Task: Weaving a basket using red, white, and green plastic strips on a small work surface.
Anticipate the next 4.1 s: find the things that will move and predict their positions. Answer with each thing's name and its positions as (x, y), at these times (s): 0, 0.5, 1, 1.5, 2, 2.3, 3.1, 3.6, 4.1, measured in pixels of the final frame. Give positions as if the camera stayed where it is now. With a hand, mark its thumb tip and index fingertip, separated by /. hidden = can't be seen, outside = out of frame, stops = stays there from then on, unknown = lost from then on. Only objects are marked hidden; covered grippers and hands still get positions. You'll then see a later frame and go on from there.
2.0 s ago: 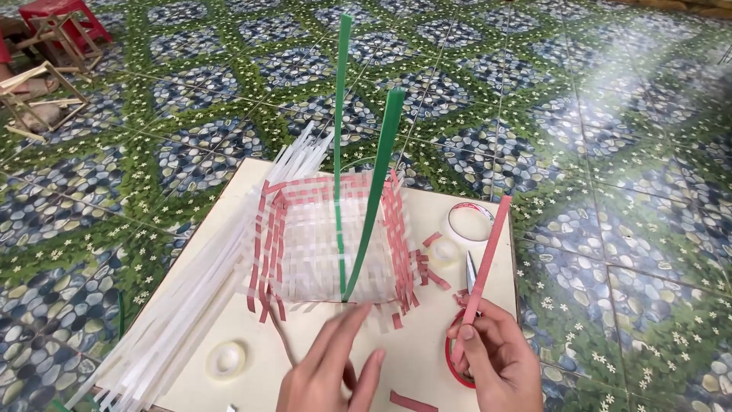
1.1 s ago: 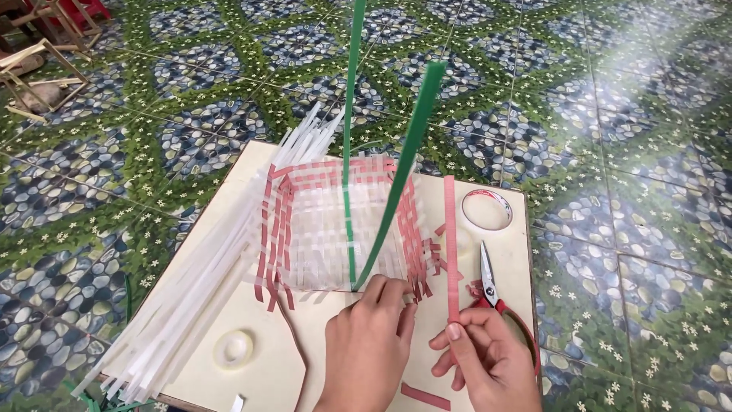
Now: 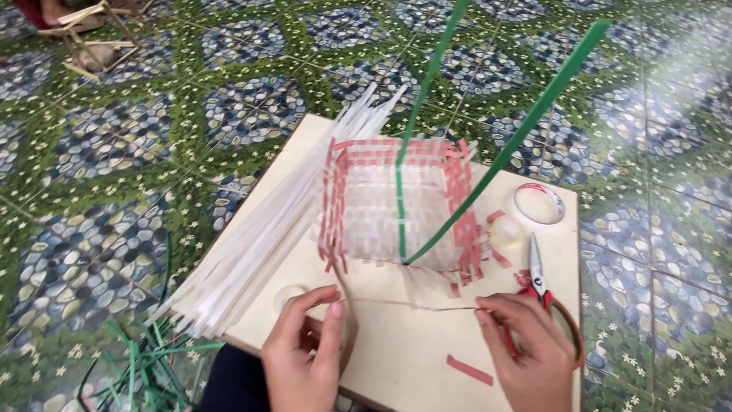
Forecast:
long red plastic strip: (409, 304) (398, 264) (577, 220) (500, 204) (465, 215) (464, 211) (415, 213) (414, 205) (416, 201)
left hand: (335, 306)/(337, 295) (326, 257)/(327, 251) (382, 301)/(392, 284) (485, 289)/(482, 234) (462, 276)/(457, 216) (460, 278)/(455, 221) (453, 274)/(479, 238) (418, 278)/(483, 238) (414, 258)/(473, 240)
right hand: (481, 314)/(480, 303) (478, 286)/(478, 282) (574, 255)/(579, 257) (501, 280)/(500, 272) (480, 282)/(473, 274) (480, 277)/(476, 269) (486, 269)/(475, 260) (486, 270)/(479, 265) (477, 266)/(471, 262)

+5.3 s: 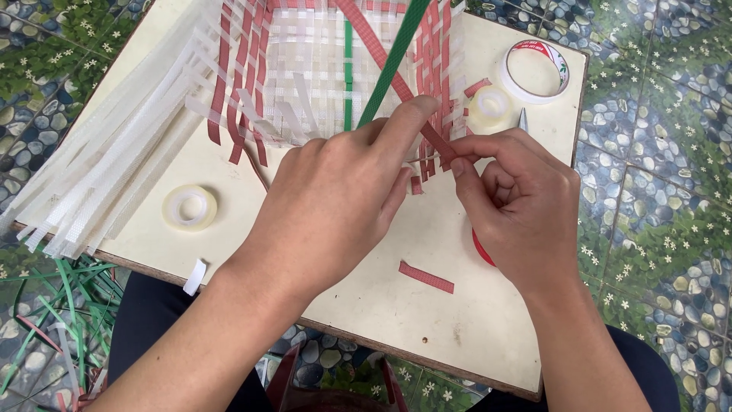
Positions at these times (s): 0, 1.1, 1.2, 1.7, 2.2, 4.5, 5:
long red plastic strip: (387, 65) (440, 50) (440, 48) (447, 59) (488, 64) hidden hidden
left hand: (394, 173)/(424, 106) (391, 163)/(435, 119) (388, 162)/(429, 117) (383, 158)/(423, 114) (380, 158)/(416, 109) (281, 104)/(284, 71) (285, 73)/(308, 42)
right hand: (462, 163)/(452, 159) (485, 154)/(481, 151) (485, 153)/(481, 151) (485, 150)/(481, 146) (496, 149)/(497, 148) (442, 126)/(423, 129) (426, 170)/(429, 164)

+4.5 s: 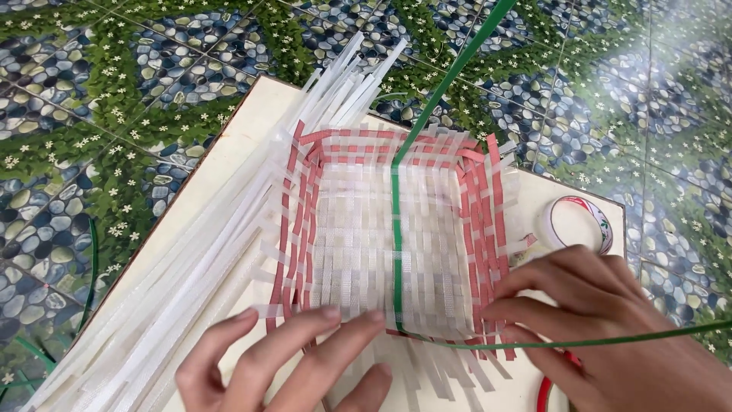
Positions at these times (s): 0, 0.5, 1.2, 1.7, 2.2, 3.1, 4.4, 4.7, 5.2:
left hand: (363, 342)/(370, 312) (372, 315)/(397, 284) (421, 365)/(427, 373) (411, 339)/(412, 368) (395, 326)/(378, 335) (482, 329)/(493, 325) (463, 334)/(466, 370) (461, 333)/(460, 376) (469, 341)/(468, 366)
right hand: (518, 335)/(493, 328) (482, 343)/(484, 334) (488, 336)/(489, 340) (496, 338)/(493, 342) (501, 346)/(492, 341) (513, 356)/(520, 344) (506, 360)/(496, 329) (515, 354)/(490, 329) (510, 352)/(504, 357)

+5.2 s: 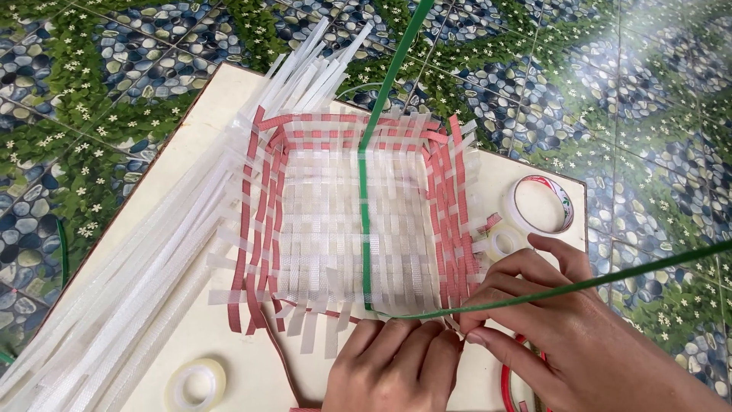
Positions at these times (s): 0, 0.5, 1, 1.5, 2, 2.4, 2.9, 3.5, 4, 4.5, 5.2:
left hand: (438, 324)/(438, 350) (447, 329)/(436, 355) (432, 331)/(433, 350) (438, 326)/(429, 361) (433, 328)/(428, 363) (432, 349)/(432, 363) (435, 328)/(428, 367) (428, 334)/(432, 366) (426, 341)/(434, 360) (437, 321)/(425, 369) (440, 323)/(434, 357)
right hand: (480, 334)/(476, 339) (475, 334)/(478, 348) (465, 327)/(462, 341) (463, 326)/(463, 347) (468, 326)/(461, 333) (473, 326)/(465, 332) (474, 330)/(471, 335) (477, 350)/(469, 333) (475, 323)/(461, 323) (465, 345)/(458, 340) (472, 339)/(459, 333)

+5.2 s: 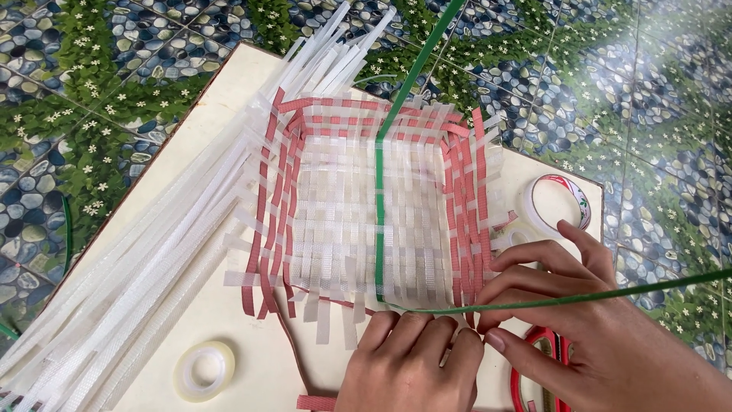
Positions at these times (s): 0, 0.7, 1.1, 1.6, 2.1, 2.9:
left hand: (461, 322)/(453, 356) (463, 318)/(447, 361) (441, 332)/(444, 356) (462, 342)/(451, 343) (309, 374)/(315, 335) (337, 362)/(307, 279)
right hand: (492, 340)/(477, 333) (486, 336)/(472, 327) (480, 309)/(475, 303) (482, 303)/(481, 303) (480, 314)/(467, 299) (479, 312)/(468, 309)

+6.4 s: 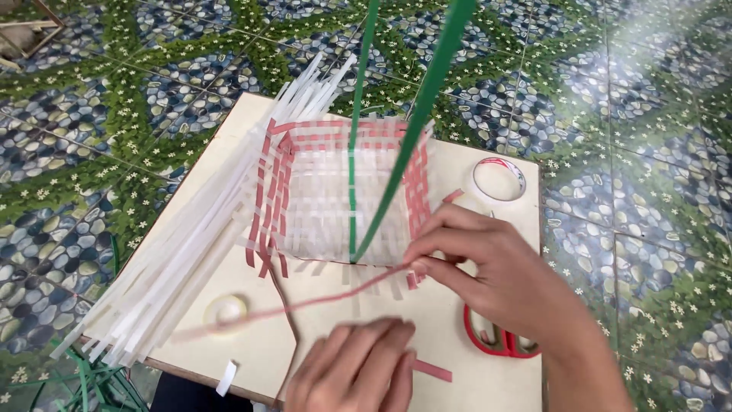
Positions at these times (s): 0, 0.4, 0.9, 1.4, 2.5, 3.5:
long red plastic strip: (300, 306) (312, 261) (322, 240) (313, 247) (330, 241) (332, 259)
left hand: (412, 335)/(415, 318) (418, 301)/(407, 264) (410, 283)/(399, 263) (398, 277)/(411, 264) (394, 270)/(392, 278) (362, 313)/(363, 297)
right hand: (415, 264)/(401, 266) (421, 256)/(410, 262) (423, 249)/(421, 253) (419, 252)/(410, 255) (423, 261)/(420, 270) (421, 266)/(413, 268)

